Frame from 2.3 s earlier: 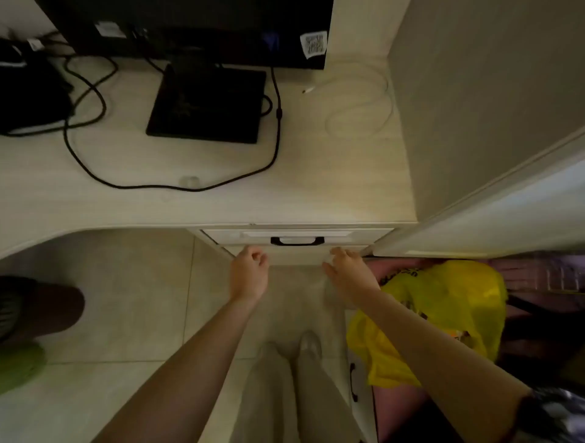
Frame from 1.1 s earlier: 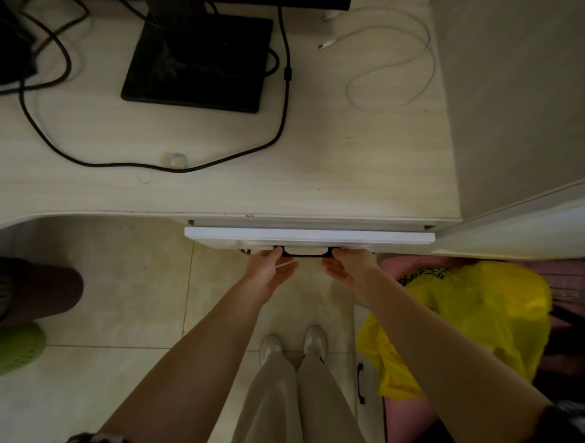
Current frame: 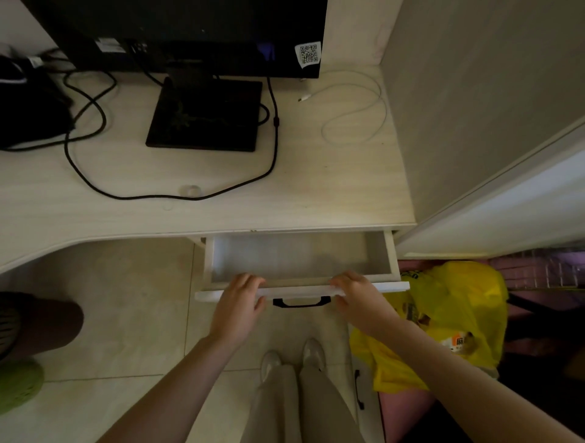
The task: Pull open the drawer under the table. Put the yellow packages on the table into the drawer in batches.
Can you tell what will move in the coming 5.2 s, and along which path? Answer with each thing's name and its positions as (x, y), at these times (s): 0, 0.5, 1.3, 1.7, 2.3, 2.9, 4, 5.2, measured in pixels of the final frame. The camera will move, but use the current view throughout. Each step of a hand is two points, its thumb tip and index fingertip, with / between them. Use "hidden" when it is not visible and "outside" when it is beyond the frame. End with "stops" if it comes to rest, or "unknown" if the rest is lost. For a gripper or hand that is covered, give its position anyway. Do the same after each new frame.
white drawer with black handle: (302, 267) (302, 264) (303, 287) (303, 289) (304, 272) (304, 272) hidden hidden
left hand: (264, 297)/(264, 282) (246, 314)/(257, 286) (240, 376)/(259, 341) (240, 387)/(261, 351) (175, 388)/(181, 375) outside outside outside
right hand: (336, 292)/(328, 282) (342, 302)/(321, 272) (359, 388)/(333, 343) (358, 393)/(336, 356) (257, 384)/(234, 351) outside outside outside

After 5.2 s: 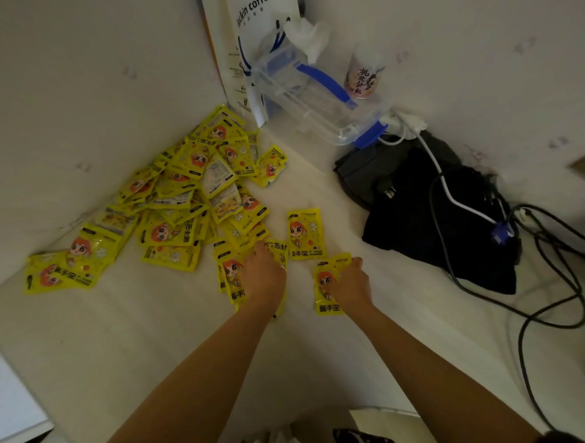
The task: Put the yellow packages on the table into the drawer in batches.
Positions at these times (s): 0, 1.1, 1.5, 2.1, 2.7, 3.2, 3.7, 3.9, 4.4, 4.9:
bunch of yellow packets: (267, 258) (237, 206) (242, 215) (250, 230) (225, 270) (231, 267) (230, 271) (226, 274) (221, 281) (242, 359)
bunch of yellow packets: (333, 286) (306, 234) (305, 233) (314, 234) (269, 212) (262, 222) (269, 227) (274, 227) (302, 233) (332, 361)
left hand: (278, 268)/(263, 250) (258, 205)/(235, 216) unknown
right hand: (326, 284)/(347, 268) (302, 227)/(322, 224) (305, 231)/(320, 225) (306, 227)/(314, 230) (262, 216)/(267, 209) (261, 223)/(270, 218) (264, 226)/(272, 219) (270, 223)/(281, 220) (300, 225)/(306, 217) (333, 358)/(343, 343)

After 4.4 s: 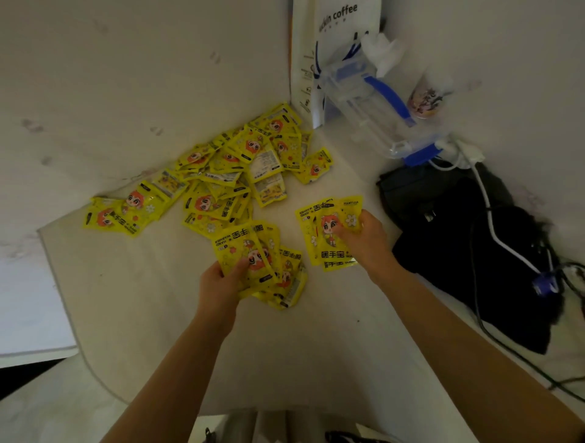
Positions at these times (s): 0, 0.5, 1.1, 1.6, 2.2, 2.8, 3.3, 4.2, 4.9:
bunch of yellow packets: (247, 257) (247, 336) outside outside outside outside outside outside outside
bunch of yellow packets: (331, 232) (333, 360) outside outside outside outside outside outside outside
left hand: (247, 261)/(250, 255) (246, 335)/(251, 328) outside outside outside outside outside outside outside
right hand: (331, 223)/(339, 217) (335, 356)/(348, 344) outside outside outside outside outside outside outside

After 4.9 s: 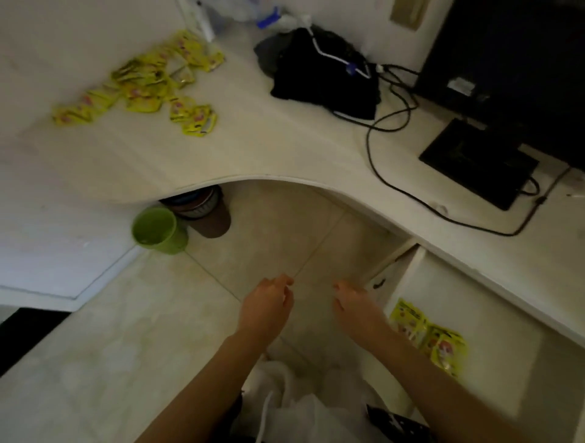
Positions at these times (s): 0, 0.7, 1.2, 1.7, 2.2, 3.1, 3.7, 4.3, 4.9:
bunch of yellow packets: (183, 110) (183, 110) (183, 110) (183, 110) (185, 109) (158, 114) (149, 108) (157, 118) (152, 118)
left hand: (291, 285)/(294, 276) (159, 218)/(162, 214) (162, 145)/(163, 145) (165, 113)/(164, 112) (185, 103)/(169, 104) (159, 114)/(151, 110) (145, 107)/(144, 105) (151, 118)/(146, 115) (148, 117)/(144, 111)
right hand: (334, 295)/(334, 287) (210, 194)/(214, 192) (206, 120)/(210, 120) (197, 104)/(210, 106) (192, 114)/(216, 109) (205, 105)/(216, 106) (205, 122)/(220, 122) (203, 121)/(214, 113) (205, 119)/(217, 109)

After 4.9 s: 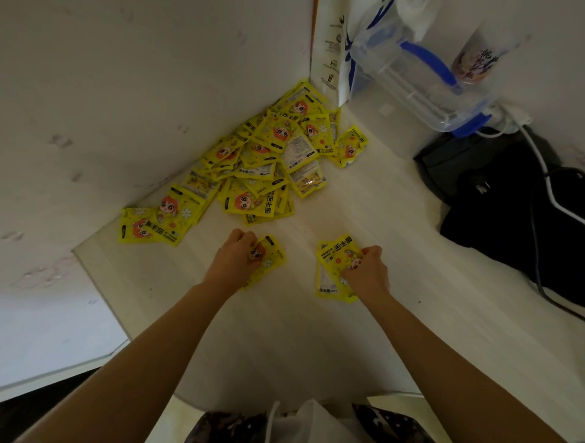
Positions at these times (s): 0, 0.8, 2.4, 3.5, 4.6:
bunch of yellow packets: (262, 258) (231, 268) (164, 206) (242, 277) outside
bunch of yellow packets: (339, 267) (326, 254) (238, 138) (327, 238) outside
left hand: (259, 260)/(253, 246) (231, 268)/(227, 263) (173, 207)/(157, 212) (242, 274)/(238, 268) outside
right hand: (342, 275)/(360, 257) (320, 257)/(331, 245) (233, 140)/(248, 140) (325, 239)/(323, 225) outside

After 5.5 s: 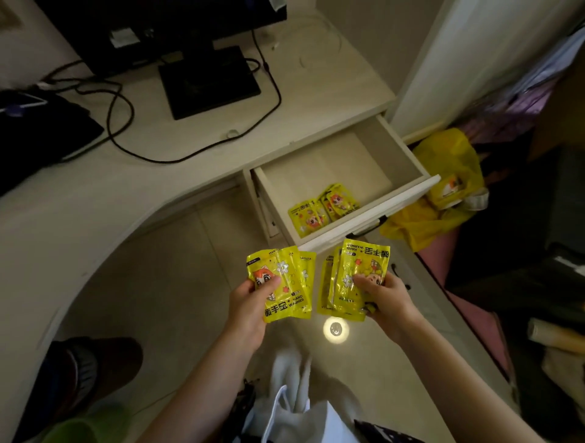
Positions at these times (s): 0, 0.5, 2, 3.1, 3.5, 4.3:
bunch of yellow packets: (282, 283) (317, 195) (349, 189) (352, 192) (352, 192) hidden
bunch of yellow packets: (356, 279) (378, 201) (370, 187) (368, 181) (368, 181) hidden
left hand: (282, 280)/(277, 274) (316, 197)/(312, 194) (347, 188)/(337, 191) (328, 206)/(321, 203) (297, 260)/(290, 257) outside
right hand: (354, 279)/(353, 272) (376, 193)/(377, 191) (370, 184)/(368, 184) (372, 173)/(362, 167) (322, 223)/(310, 219) (103, 352)/(99, 348)

